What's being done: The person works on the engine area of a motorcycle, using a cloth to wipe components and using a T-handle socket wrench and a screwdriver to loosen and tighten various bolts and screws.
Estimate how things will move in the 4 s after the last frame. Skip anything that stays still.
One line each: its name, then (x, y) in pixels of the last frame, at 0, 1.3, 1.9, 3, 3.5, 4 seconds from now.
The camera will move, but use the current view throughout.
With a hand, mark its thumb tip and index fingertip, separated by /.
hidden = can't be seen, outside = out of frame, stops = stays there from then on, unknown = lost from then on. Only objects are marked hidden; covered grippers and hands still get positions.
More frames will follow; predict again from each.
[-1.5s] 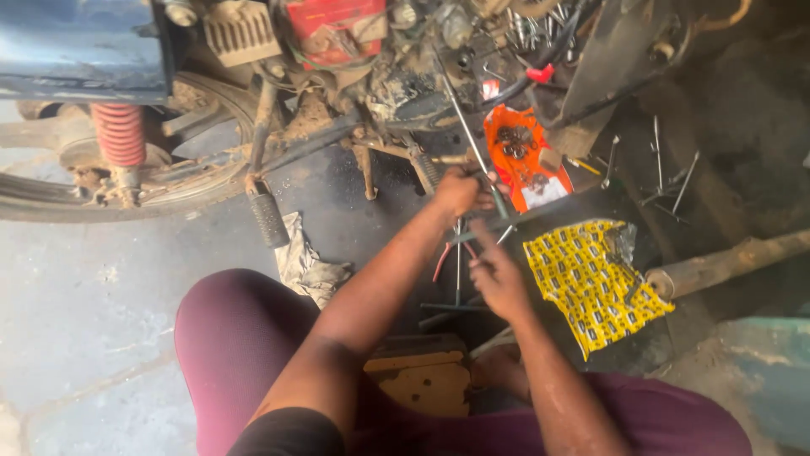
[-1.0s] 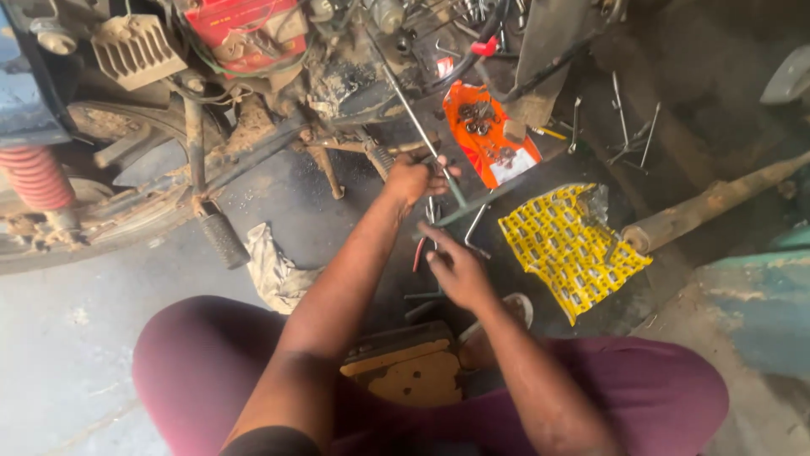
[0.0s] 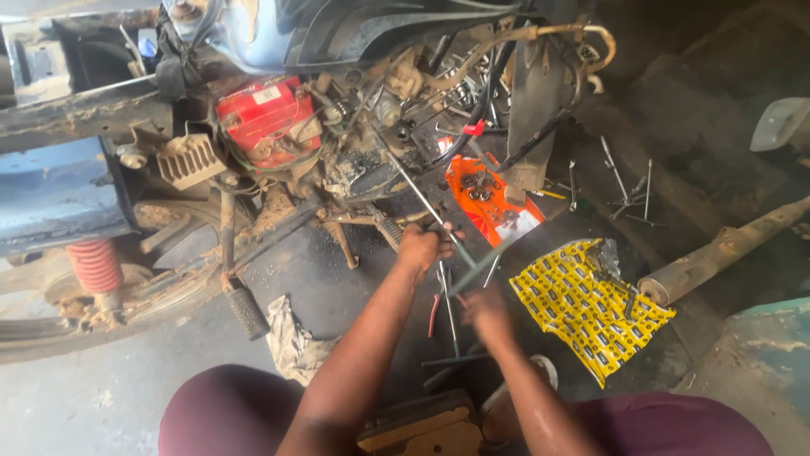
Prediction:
T-handle socket wrench with green handle: (425, 203) (456, 203) (454, 189) stops
left hand: (446, 224)/(445, 215) (465, 205)/(464, 199) (478, 199)/(482, 202) (470, 199)/(470, 201) stops
right hand: (469, 300)/(470, 286) (465, 311)/(454, 301) (484, 261)/(482, 239) (493, 267)/(489, 242) (498, 266)/(491, 247) (501, 263)/(492, 249)

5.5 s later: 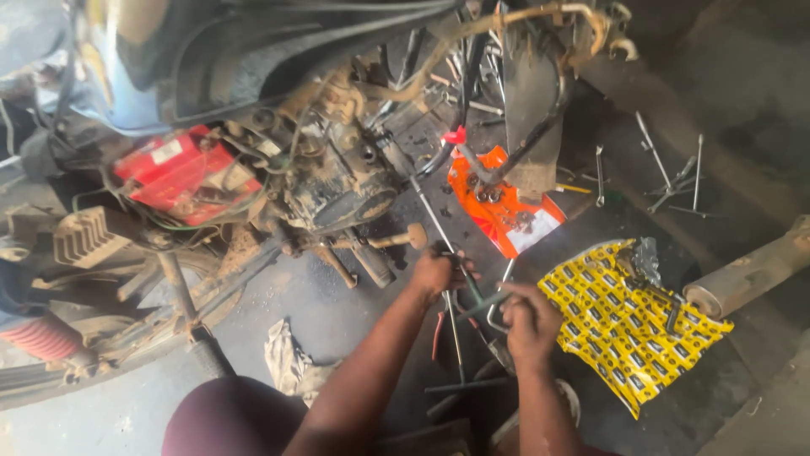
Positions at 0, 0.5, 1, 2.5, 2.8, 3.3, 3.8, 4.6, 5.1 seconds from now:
T-handle socket wrench with green handle: (443, 237) (443, 242) (445, 246) (444, 248) (440, 251) (437, 252) (437, 236) (394, 281) (390, 268)
left hand: (457, 252)/(457, 246) (454, 254)/(453, 251) (458, 251)/(461, 250) (443, 252)/(456, 252) (435, 255)/(454, 257) (438, 249)/(459, 245) (436, 236)/(457, 234) (381, 275)/(374, 257) (376, 258)/(371, 241)
right hand: (516, 302)/(501, 286) (520, 289)/(511, 275) (472, 294)/(464, 291) (470, 299)/(462, 291) (472, 304)/(459, 295) (470, 303)/(454, 298) (471, 282)/(454, 276) (415, 353)/(409, 297) (403, 313)/(402, 278)

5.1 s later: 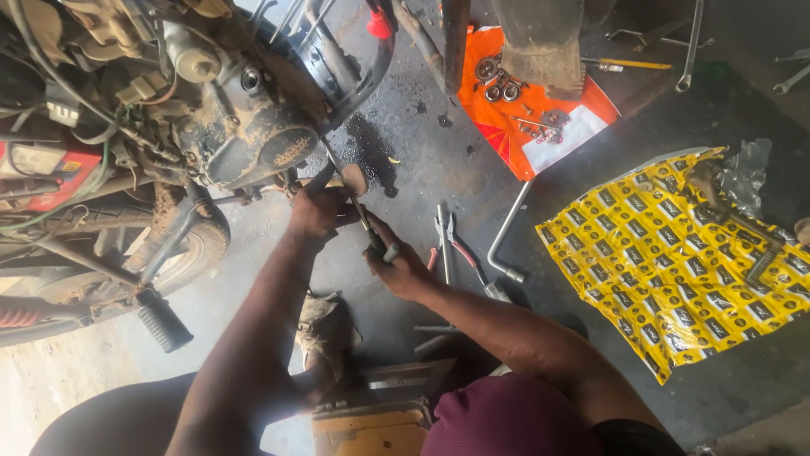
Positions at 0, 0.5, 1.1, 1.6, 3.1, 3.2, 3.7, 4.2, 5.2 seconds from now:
T-handle socket wrench with green handle: (354, 200) (353, 196) (354, 183) (360, 157) (362, 160) (362, 160) (367, 166) (367, 159) (368, 157)
left hand: (339, 189)/(339, 164) (339, 189)/(341, 167) (359, 182)/(345, 161) (365, 179)/(345, 152) (369, 176)/(343, 143) (369, 181)/(343, 142) (369, 181)/(344, 144) (382, 169)/(352, 140) (387, 169)/(352, 143)
right hand: (366, 256)/(366, 213) (363, 261)/(369, 214) (381, 255)/(365, 208) (393, 219)/(377, 210) (386, 216)/(367, 204) (381, 222)/(367, 207) (385, 223)/(370, 208) stops

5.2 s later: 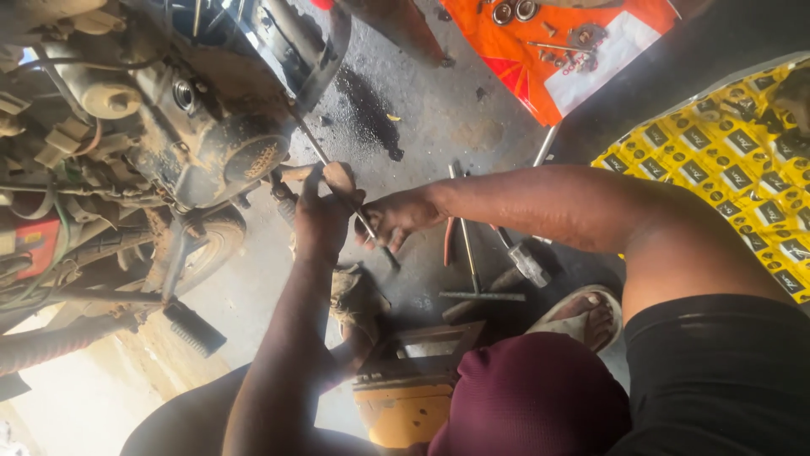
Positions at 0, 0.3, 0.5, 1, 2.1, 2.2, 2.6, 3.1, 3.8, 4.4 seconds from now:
T-handle socket wrench with green handle: (339, 180) (339, 180) (340, 189) (349, 222) (347, 241) (357, 228) (373, 214) (373, 196) (374, 195) (377, 185)
left hand: (362, 190)/(321, 165) (356, 202)/(326, 173) (354, 209)/(321, 175) (361, 220)/(336, 193) (332, 282)/(338, 264) (350, 274)/(361, 254) (399, 233)/(417, 218) (378, 213)/(398, 191) (384, 208)/(399, 190) (377, 204)/(394, 189)
right hand: (372, 249)/(359, 236) (362, 252)/(356, 235) (361, 249)/(346, 235) (396, 322)/(376, 260) (380, 271)/(369, 241) (406, 268)/(392, 232) (431, 285)/(416, 221) (433, 268)/(433, 231) (433, 278)/(433, 245) (444, 270)/(451, 238)

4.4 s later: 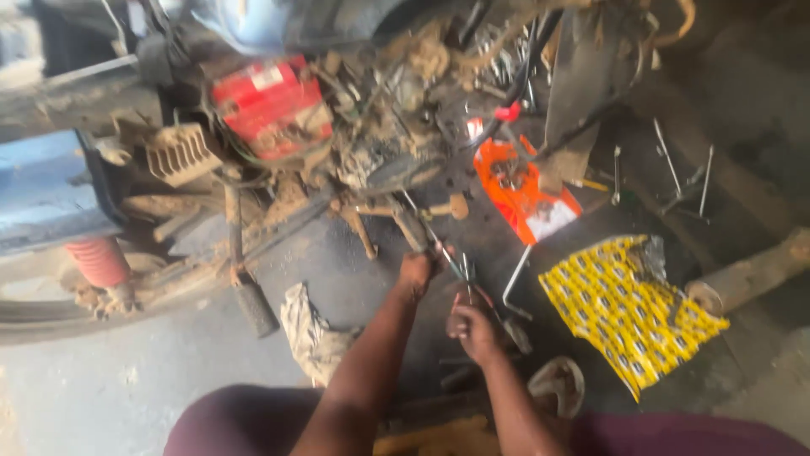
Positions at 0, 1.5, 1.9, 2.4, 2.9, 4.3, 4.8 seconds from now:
T-handle socket wrench with green handle: (433, 236) (434, 238) (438, 249) (445, 252) (402, 269) (399, 255) (397, 257)
left hand: (437, 243)/(443, 242) (436, 243)/(441, 240) (440, 251)/(446, 247) (456, 273)/(464, 268) (409, 285)/(413, 278) (403, 254)/(407, 250) (399, 251)/(406, 253)
right hand: (465, 307)/(462, 291) (461, 319)/(453, 307) (476, 312)/(471, 292) (468, 334)/(459, 337) (459, 353)/(451, 343) (410, 288)/(404, 282) (420, 303)/(414, 288)

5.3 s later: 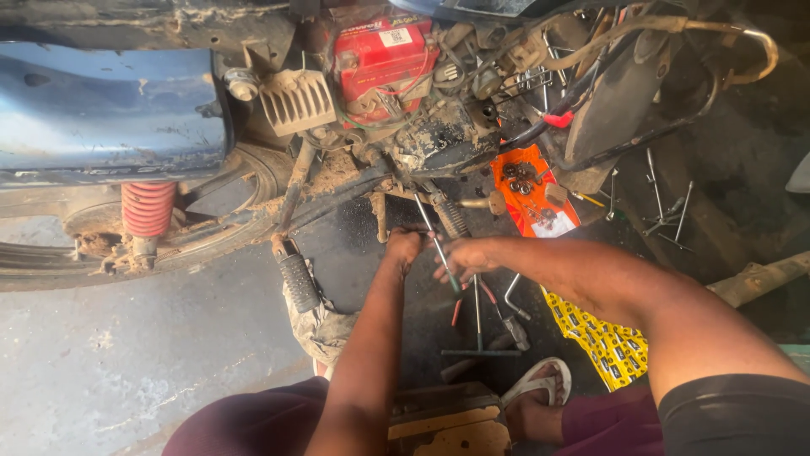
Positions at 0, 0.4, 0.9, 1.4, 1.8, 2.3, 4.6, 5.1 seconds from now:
T-handle socket wrench with green handle: (433, 233) (433, 232) (434, 234) (433, 228) (433, 240) (422, 203) (420, 306) (440, 304)
left hand: (432, 229)/(433, 226) (435, 229)/(432, 224) (436, 225)/(433, 220) (433, 231)/(426, 227) (426, 230)/(421, 228) (417, 195)/(407, 196) (371, 213)/(380, 208) (385, 158)/(385, 163)
right hand: (449, 272)/(438, 257) (444, 274)/(440, 267) (452, 276)/(445, 265) (451, 278)/(444, 264) (445, 280)/(438, 265) (422, 257)/(415, 252) (410, 328)/(415, 322) (455, 120)/(464, 109)

